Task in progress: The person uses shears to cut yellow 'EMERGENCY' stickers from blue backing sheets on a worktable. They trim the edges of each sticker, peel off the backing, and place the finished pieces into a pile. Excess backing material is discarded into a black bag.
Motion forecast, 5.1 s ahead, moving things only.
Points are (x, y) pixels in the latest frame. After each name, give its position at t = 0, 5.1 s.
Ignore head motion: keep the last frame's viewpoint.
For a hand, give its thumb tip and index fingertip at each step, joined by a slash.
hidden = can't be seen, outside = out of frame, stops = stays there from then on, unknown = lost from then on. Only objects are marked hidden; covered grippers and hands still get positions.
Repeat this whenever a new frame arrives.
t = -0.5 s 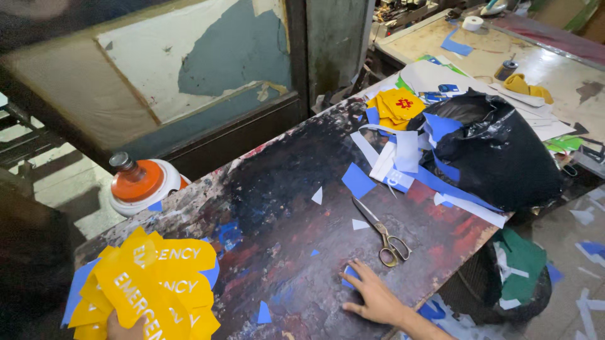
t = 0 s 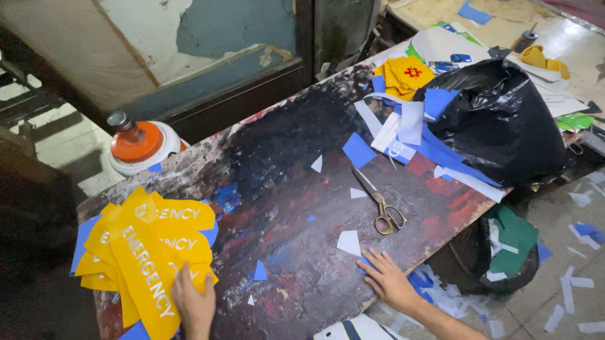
stack of yellow EMERGENCY stickers: (147, 269) (248, 148)
black plastic bag: (496, 123) (484, 145)
right hand: (366, 281)/(360, 262) (495, 153)/(495, 150)

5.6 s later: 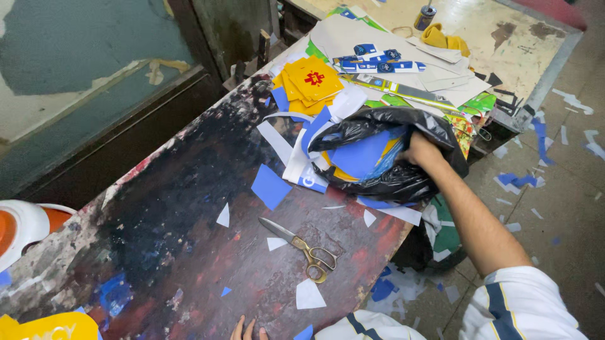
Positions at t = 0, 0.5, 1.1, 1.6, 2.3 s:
bunch of blue-backed yellow sheets: (361, 157) (358, 153) (352, 169) (364, 178) (367, 177)
right hand: (395, 162)/(404, 127) (359, 169)/(351, 159) (337, 179)/(347, 151) (348, 160)/(345, 147) (345, 194)/(332, 165)

